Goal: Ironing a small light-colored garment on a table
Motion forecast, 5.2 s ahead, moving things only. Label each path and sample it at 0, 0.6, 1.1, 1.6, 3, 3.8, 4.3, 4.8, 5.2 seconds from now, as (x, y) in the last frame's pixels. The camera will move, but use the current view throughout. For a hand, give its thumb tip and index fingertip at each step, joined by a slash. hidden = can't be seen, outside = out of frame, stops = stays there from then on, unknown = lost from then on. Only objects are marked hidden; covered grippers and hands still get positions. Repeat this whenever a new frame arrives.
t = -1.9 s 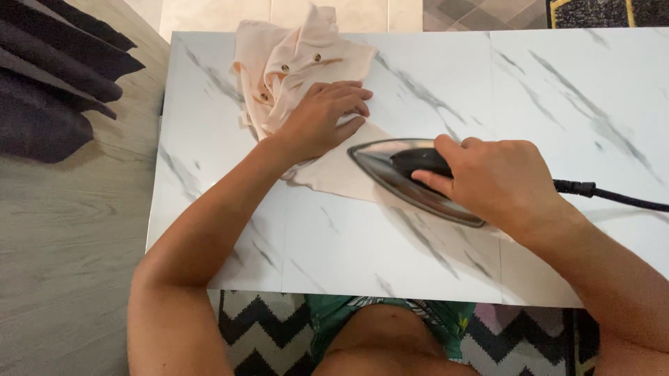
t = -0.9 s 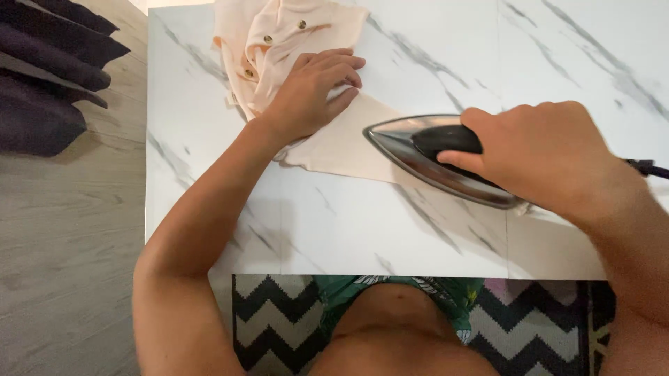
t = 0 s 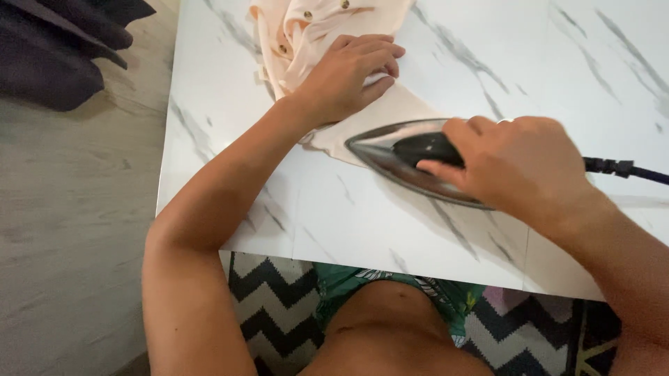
black and silver iron: (434, 162) (423, 164) (456, 149) (465, 170) (451, 146) (595, 31) (586, 28) (607, 15) (607, 15)
small peach buttoned garment: (322, 50) (324, 51) (322, 49) (325, 50) (328, 44) (358, 109) (364, 114) (354, 93) (352, 82)
left hand: (392, 79)/(389, 79) (394, 78)/(392, 78) (391, 73)/(392, 78) (390, 75)/(393, 78) (389, 75)/(391, 76) (391, 76)/(392, 77) (386, 76)/(394, 78) (410, 89)/(408, 86) (309, 27)/(319, 26)
right hand: (422, 166)/(465, 138) (411, 166)/(458, 147) (453, 139)/(508, 134) (465, 176)/(496, 154) (451, 146)/(485, 125) outside (641, 20)/(660, 27) (511, 171)/(521, 154) (335, 157)/(342, 131)

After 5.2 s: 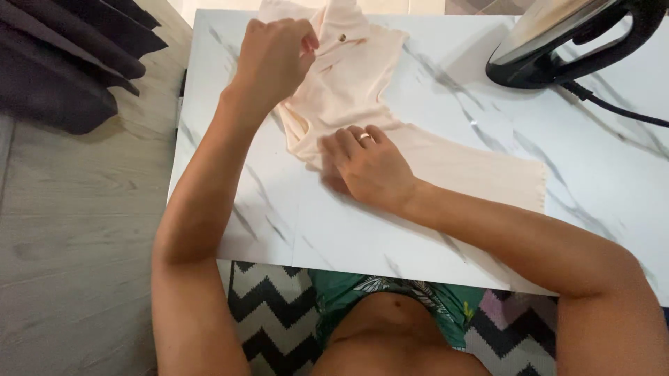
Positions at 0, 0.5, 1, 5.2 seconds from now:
small peach buttoned garment: (345, 99) (407, 74) (372, 68) (382, 76)
left hand: (304, 51)/(313, 50) (321, 88)/(332, 57) (288, 90)/(292, 91) unknown
right hand: (330, 167)/(336, 143) (488, 125)/(487, 132) (429, 84)/(427, 90) (554, 177)/(535, 179)

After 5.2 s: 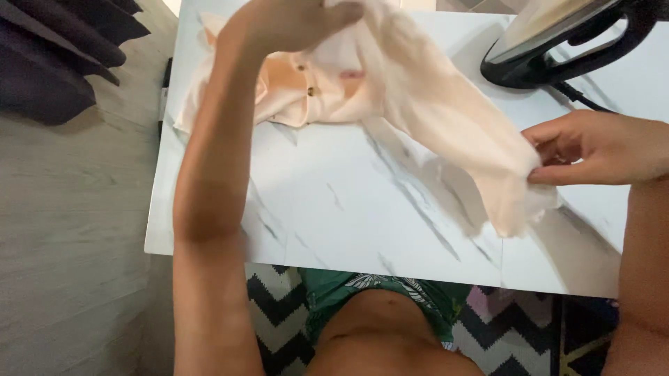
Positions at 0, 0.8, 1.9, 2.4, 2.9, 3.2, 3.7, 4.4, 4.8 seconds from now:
black and silver iron: (559, 40) (559, 40) (559, 40) (559, 40) (559, 40) (559, 40) (556, 49) (456, 108) (454, 104)
small peach buttoned garment: (366, 84) (353, 125) (350, 93) (365, 92) (341, 92) (337, 98) (352, 97) (336, 105) (334, 106)
right hand: (531, 184)/(513, 185) (475, 173)/(469, 161) (510, 152)/(498, 121) (529, 157)/(522, 137) (422, 152)/(435, 99) (502, 119)/(528, 97) (629, 18)/(613, 28) (449, 83)/(469, 64) (451, 78)/(463, 58)

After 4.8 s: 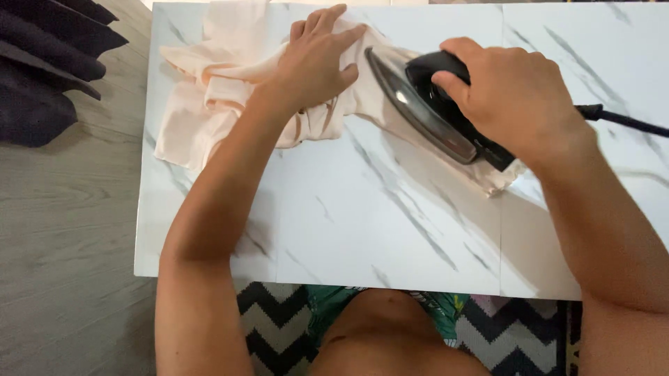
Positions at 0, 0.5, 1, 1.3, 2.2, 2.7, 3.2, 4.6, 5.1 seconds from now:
black and silver iron: (444, 102) (438, 96) (428, 91) (432, 99) (459, 125) (477, 133) (482, 139) (431, 94) (429, 91)
small peach buttoned garment: (324, 107) (327, 101) (328, 99) (327, 102) (313, 92) (324, 98) (326, 100) (328, 94) (329, 95)
left hand: (351, 67)/(363, 30) (362, 44)/(354, 26) (351, 24)/(364, 17) (362, 72)/(345, 60) (349, 77)/(364, 73) (355, 120)/(361, 72) (359, 112)/(362, 75) (347, 37)/(331, 26) (354, 26)/(337, 20)
right hand: (441, 76)/(453, 55) (437, 70)/(457, 56) (428, 62)/(452, 49) (426, 70)/(438, 54) (458, 107)/(453, 98) (477, 116)/(473, 108) (484, 122)/(492, 117) (443, 66)/(450, 44) (440, 61)/(450, 40)

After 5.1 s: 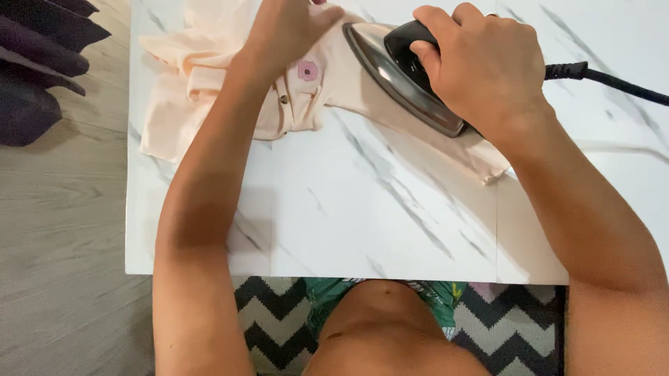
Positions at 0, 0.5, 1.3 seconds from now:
left hand: (335, 11)/(316, 6) (328, 8)/(330, 11) (331, 6)/(323, 18)

